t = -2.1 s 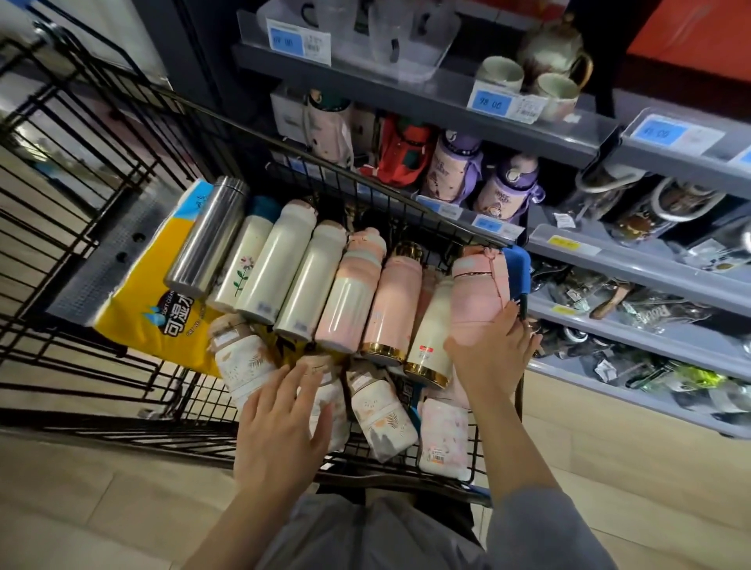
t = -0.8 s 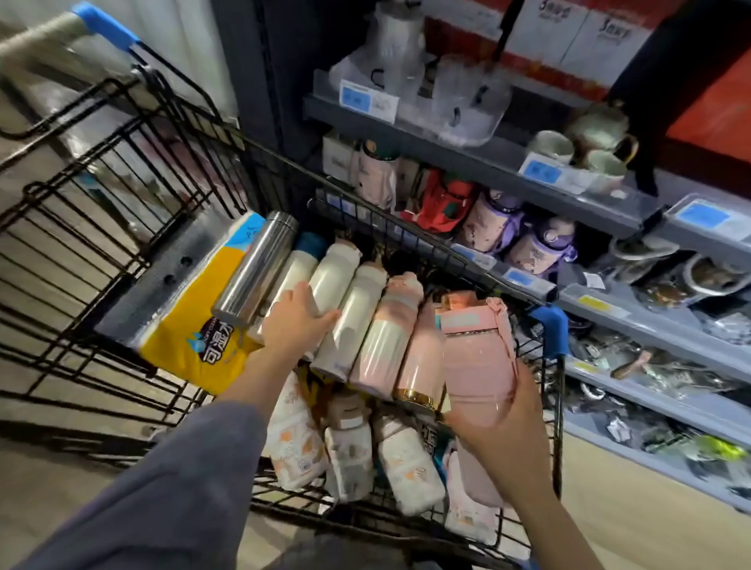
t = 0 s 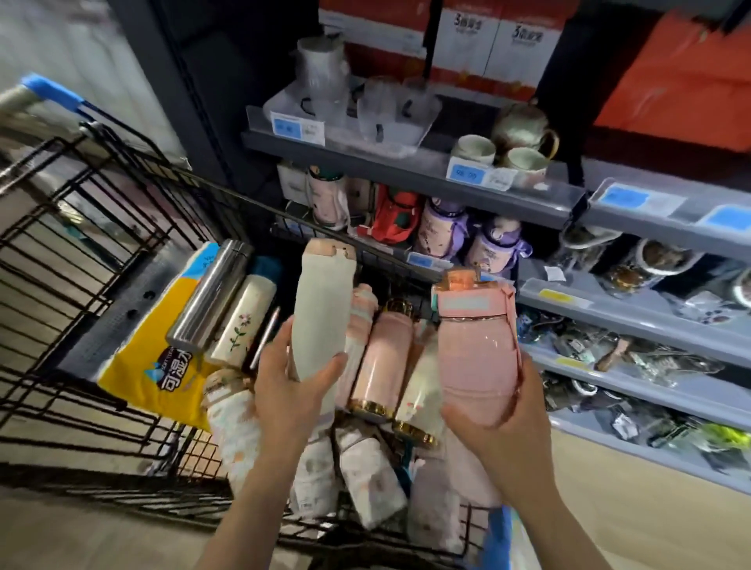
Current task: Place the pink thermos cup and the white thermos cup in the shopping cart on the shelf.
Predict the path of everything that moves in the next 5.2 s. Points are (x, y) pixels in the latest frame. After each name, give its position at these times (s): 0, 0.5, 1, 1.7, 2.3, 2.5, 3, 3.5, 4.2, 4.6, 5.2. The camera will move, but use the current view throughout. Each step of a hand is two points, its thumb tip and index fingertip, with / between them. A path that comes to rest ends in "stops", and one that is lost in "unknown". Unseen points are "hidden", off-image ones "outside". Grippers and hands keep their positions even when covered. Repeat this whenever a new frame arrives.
large pink thermos with strap: (479, 382) outside hidden hidden hidden hidden hidden hidden hidden hidden hidden
white thermos with tan flip lid: (320, 329) outside outside outside outside outside outside outside outside outside outside
left hand: (345, 358)/(299, 316) outside/(733, 322) outside outside outside outside outside outside outside outside outside
right hand: (440, 416)/(498, 346) outside unknown

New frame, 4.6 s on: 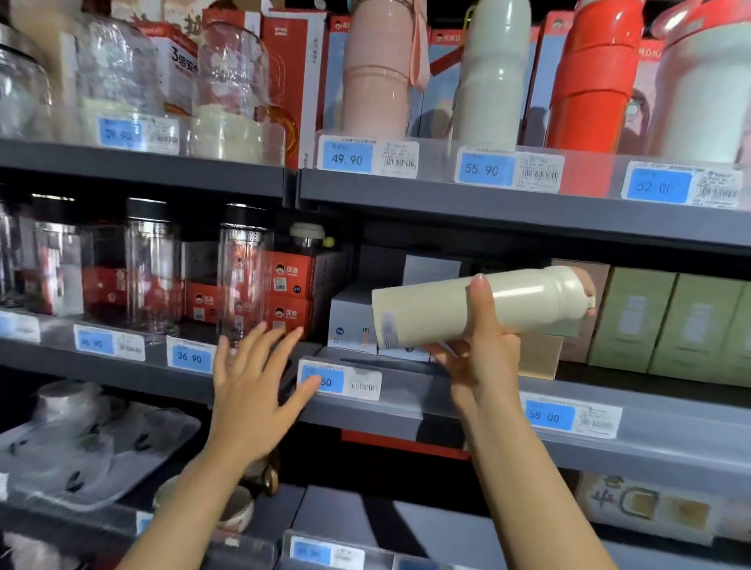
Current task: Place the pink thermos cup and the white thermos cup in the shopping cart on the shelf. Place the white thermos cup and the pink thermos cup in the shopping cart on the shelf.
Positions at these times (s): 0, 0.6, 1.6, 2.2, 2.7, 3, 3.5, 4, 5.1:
white thermos with tan flip lid: (481, 306) (400, 289) (379, 298) (385, 296) stops
left hand: (315, 369)/(301, 334) (309, 365)/(293, 350) (310, 370)/(298, 345) outside outside outside outside outside unknown
right hand: (466, 285)/(473, 298) (368, 271)/(413, 281) (346, 309)/(407, 284) outside outside outside outside outside outside

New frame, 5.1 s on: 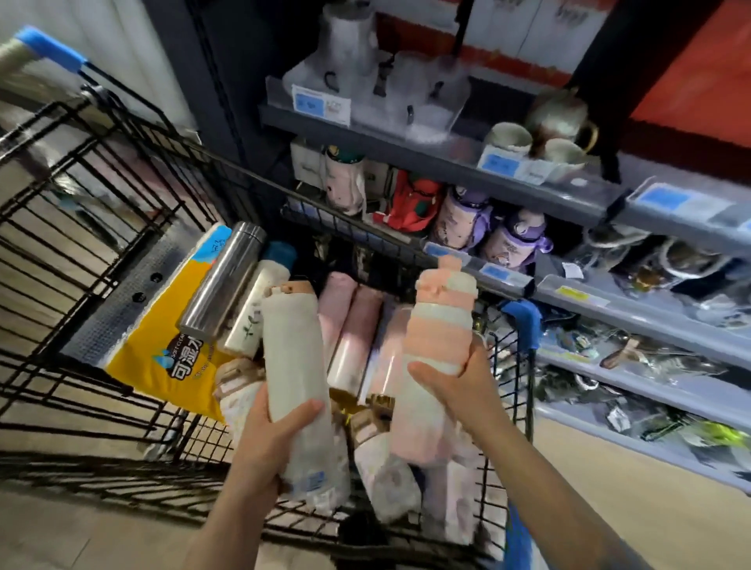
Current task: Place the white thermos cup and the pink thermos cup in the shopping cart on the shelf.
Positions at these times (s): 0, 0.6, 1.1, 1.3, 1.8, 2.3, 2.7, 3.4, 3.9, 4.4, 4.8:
white thermos with tan flip lid: (298, 385) outside outside outside outside outside outside outside outside outside outside
pink and white ribbed thermos: (433, 362) outside outside outside outside outside outside outside stops
left hand: (324, 413)/(309, 378) outside outside outside outside outside outside outside outside outside outside
right hand: (406, 366)/(447, 332) outside outside unknown

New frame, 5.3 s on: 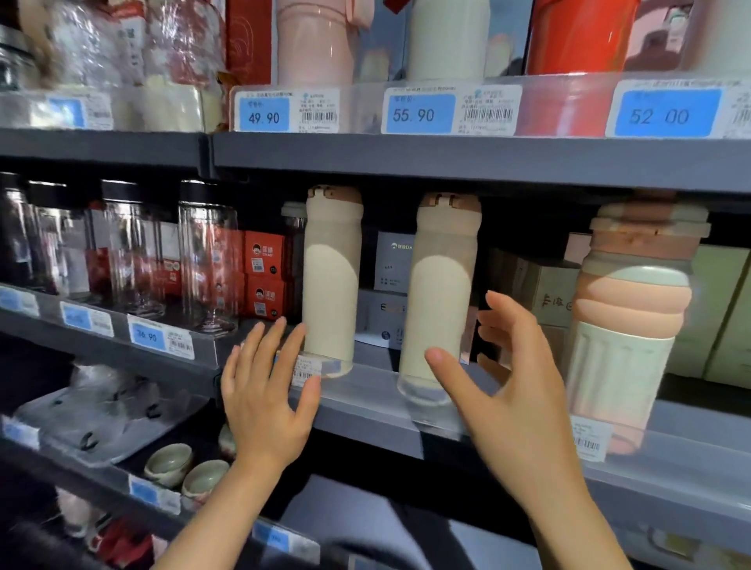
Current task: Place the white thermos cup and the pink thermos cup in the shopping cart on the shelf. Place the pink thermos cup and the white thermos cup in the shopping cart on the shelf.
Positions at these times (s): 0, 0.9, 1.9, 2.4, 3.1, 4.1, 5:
left hand: (310, 365)/(298, 321) outside outside outside outside unknown
right hand: (431, 351)/(483, 287) outside outside outside outside unknown

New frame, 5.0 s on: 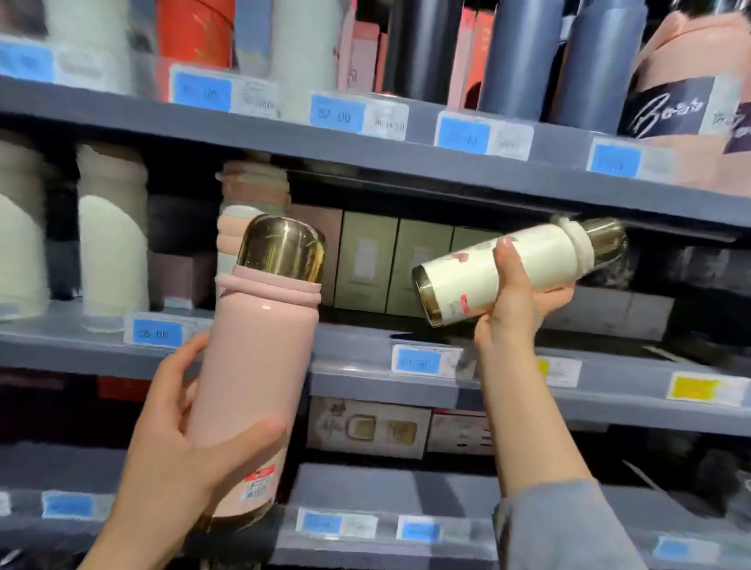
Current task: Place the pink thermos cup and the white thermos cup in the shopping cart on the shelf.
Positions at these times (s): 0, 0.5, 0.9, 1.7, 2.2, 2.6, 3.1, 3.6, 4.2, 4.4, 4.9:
pink thermos with gold cap: (256, 374) (315, 352) (312, 344) (410, 334) (389, 272) (391, 265) (370, 270) (380, 274) stops
white floral thermos with gold cap: (516, 270) (482, 285) (486, 284) (496, 291) stops
left hand: (303, 441)/(218, 338) (365, 414)/(291, 317) (357, 408)/(285, 310) (435, 418)/(385, 298) (241, 326)/(215, 275) (249, 344)/(225, 316) (246, 350)/(224, 312) (247, 346)/(228, 311) (241, 354)/(225, 314) (240, 363)/(224, 314) outside/(127, 516)
right hand: (493, 244)/(551, 265) (452, 284)/(507, 247) (465, 297)/(500, 259) (375, 369)/(422, 293) (386, 230)/(423, 243) (367, 234)/(424, 239) (329, 251)/(399, 240) (333, 260)/(397, 240) (337, 299)/(421, 246) (338, 348)/(412, 282) outside

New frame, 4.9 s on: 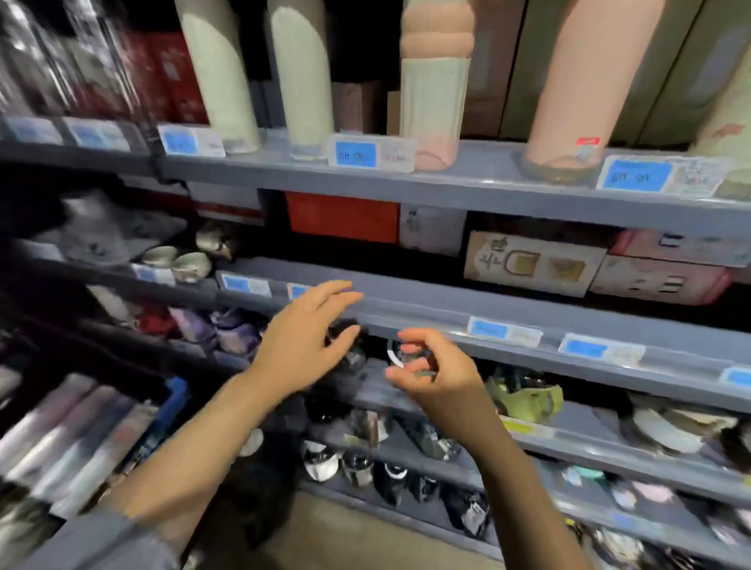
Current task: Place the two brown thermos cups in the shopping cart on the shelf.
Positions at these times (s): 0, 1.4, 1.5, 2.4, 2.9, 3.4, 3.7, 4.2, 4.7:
patterned thermos with brown lid: hidden outside outside outside outside outside outside (161, 558) outside
left hand: (357, 328)/(358, 296) outside outside outside outside outside outside outside outside/(340, 493)
right hand: (383, 373)/(393, 340) outside outside outside outside outside outside outside/(97, 534) outside

